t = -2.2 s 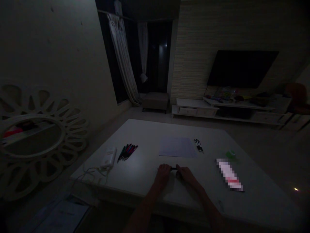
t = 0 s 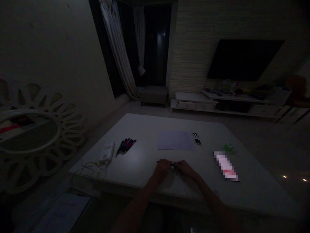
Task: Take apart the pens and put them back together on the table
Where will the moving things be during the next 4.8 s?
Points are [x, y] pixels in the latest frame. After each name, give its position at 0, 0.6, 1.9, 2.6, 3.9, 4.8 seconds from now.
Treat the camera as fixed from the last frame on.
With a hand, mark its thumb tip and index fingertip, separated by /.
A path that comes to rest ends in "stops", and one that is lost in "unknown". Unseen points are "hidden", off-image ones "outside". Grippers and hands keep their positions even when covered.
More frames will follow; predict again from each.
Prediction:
pink pen with black grip: [171, 164] [172, 163] [172, 162] [171, 162] [172, 161] [191, 151]
left hand: [169, 166]/[172, 164] [169, 166]/[172, 164] [169, 165]/[172, 162] [169, 165]/[172, 163] [167, 162]/[169, 160] [165, 159]/[165, 154]
right hand: [174, 162]/[175, 171] [175, 160]/[177, 169] [175, 161]/[177, 167] [175, 160]/[176, 168] [175, 162]/[176, 164] [201, 140]/[196, 147]

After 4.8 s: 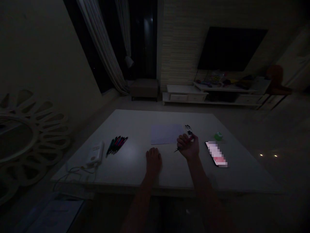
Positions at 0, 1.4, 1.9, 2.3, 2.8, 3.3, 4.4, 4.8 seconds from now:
pink pen with black grip: [184, 145] [180, 144] [183, 142] [172, 135] [162, 133] [159, 135] [176, 131] [194, 129]
right hand: [194, 133]/[189, 141] [186, 134]/[177, 136] [192, 131]/[182, 135] [176, 125]/[172, 130] [155, 130]/[156, 133] [155, 136]/[154, 138] [174, 130]/[177, 125] [192, 129]/[195, 128]

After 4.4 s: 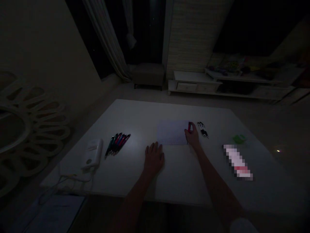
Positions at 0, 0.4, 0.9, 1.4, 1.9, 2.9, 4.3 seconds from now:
pink pen with black grip: [189, 131] [210, 128] [210, 132] stops
left hand: [162, 154]/[162, 146] [162, 154]/[162, 146] [161, 153]/[161, 145] [117, 150]/[117, 148] [119, 145]/[120, 147] [173, 166]/[175, 165] [172, 163]/[173, 162]
right hand: [186, 129]/[190, 123] [207, 127]/[209, 126] [210, 141]/[212, 136] [208, 163]/[206, 156] [208, 161]/[206, 155] [181, 165]/[180, 170] [182, 161]/[181, 163]

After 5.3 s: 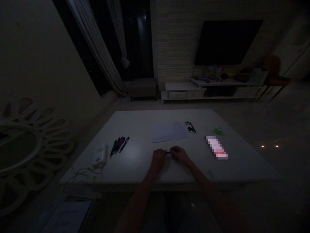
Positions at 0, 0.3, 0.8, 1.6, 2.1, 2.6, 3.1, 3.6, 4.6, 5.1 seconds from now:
red pen barrel: [164, 152] [164, 152] [164, 152] [164, 151] [162, 151] [162, 152] [162, 151] [162, 151] [164, 152] [171, 153]
black pen grip section: [170, 152] [171, 152] [171, 152] [174, 150] [184, 148] [174, 145] stops
left hand: [165, 155]/[166, 154] [165, 155]/[166, 154] [165, 155]/[166, 154] [165, 156]/[168, 152] [163, 154]/[165, 153] [163, 154]/[165, 153] [162, 154]/[164, 152] [163, 154]/[165, 153] [165, 155]/[167, 152] [172, 158]/[177, 153]
right hand: [170, 151]/[171, 153] [170, 151]/[170, 153] [170, 150]/[170, 152] [173, 152]/[171, 150] [183, 150]/[182, 148] [174, 146]/[174, 145] [174, 148]/[173, 147] [177, 149]/[177, 149] [179, 152]/[179, 151] [191, 160]/[189, 154]

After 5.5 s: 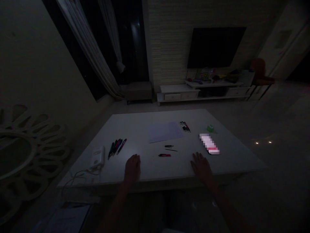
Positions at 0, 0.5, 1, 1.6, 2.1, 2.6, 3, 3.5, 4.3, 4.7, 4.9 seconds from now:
red pen barrel: [165, 155] [165, 155] [165, 154] [163, 151] [166, 153] [162, 151] [164, 152] [166, 153] [157, 152] stops
thin pen ink refill: [171, 150] [171, 150] [171, 150] [172, 149] [171, 149] [169, 148] [168, 150] [170, 152] [162, 150] stops
right hand: [193, 163]/[192, 155] [193, 162]/[193, 155] [174, 151]/[174, 150] [177, 150]/[175, 151] unknown

